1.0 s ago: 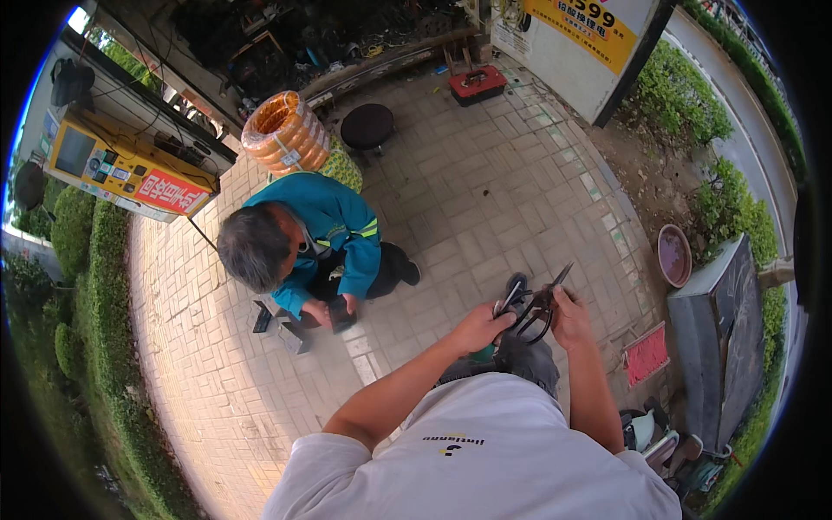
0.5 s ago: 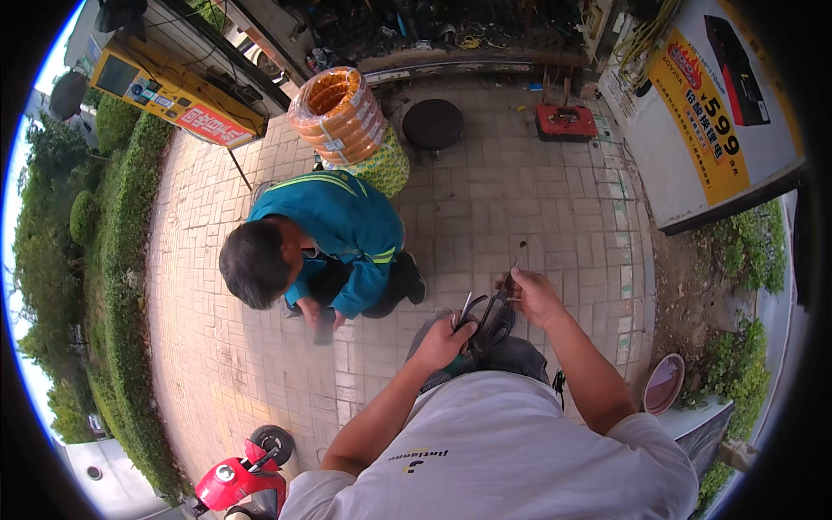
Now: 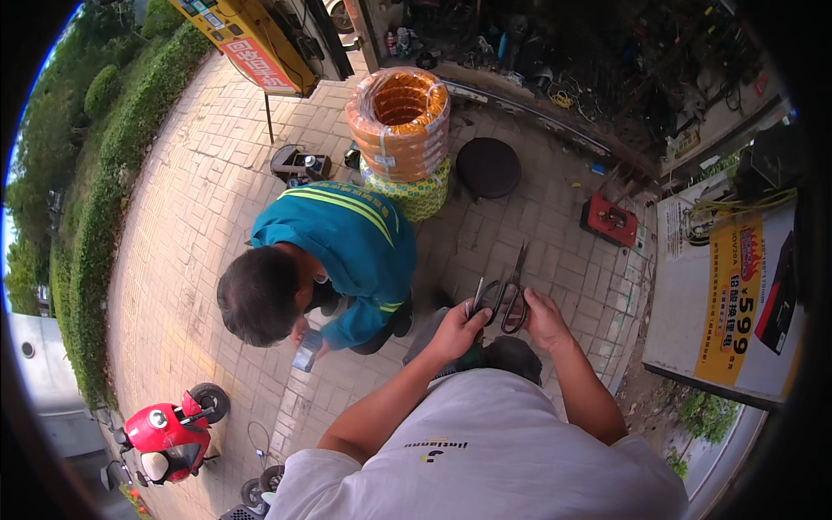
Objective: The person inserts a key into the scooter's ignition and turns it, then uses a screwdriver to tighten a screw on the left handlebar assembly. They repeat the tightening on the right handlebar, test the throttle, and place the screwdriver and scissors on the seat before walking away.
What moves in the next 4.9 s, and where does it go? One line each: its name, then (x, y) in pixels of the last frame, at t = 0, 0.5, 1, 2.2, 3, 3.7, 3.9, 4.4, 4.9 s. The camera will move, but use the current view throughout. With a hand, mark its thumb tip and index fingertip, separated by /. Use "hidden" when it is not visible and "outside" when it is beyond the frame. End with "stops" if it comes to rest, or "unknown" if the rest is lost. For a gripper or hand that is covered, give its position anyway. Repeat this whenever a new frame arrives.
large black scissors: (515, 295) (441, 186) (327, 151) hidden hidden hidden hidden hidden hidden
green-handled screwdriver: (472, 316) (422, 229) (429, 231) (506, 203) (514, 175) (549, 118) (559, 98) (627, 50) (726, 39)
small dark metal pliers: (489, 298) (429, 209) hidden (477, 176) (634, 66) (655, 21) hidden hidden hidden
left hand: (488, 313)/(488, 319) (428, 220)/(433, 229) (404, 228)/(417, 222) (475, 182)/(482, 180) (506, 165)/(513, 167) (547, 110)/(545, 114) (559, 90)/(551, 93) (636, 68)/(624, 41) (622, 54)/(618, 62)
right hand: (529, 286)/(515, 289) (426, 163)/(421, 173) (314, 135)/(316, 142) (467, 145)/(465, 156) (629, 63)/(627, 64) (660, 18)/(659, 18) (640, 21)/(638, 22) (632, 47)/(623, 50) (717, 31)/(724, 37)

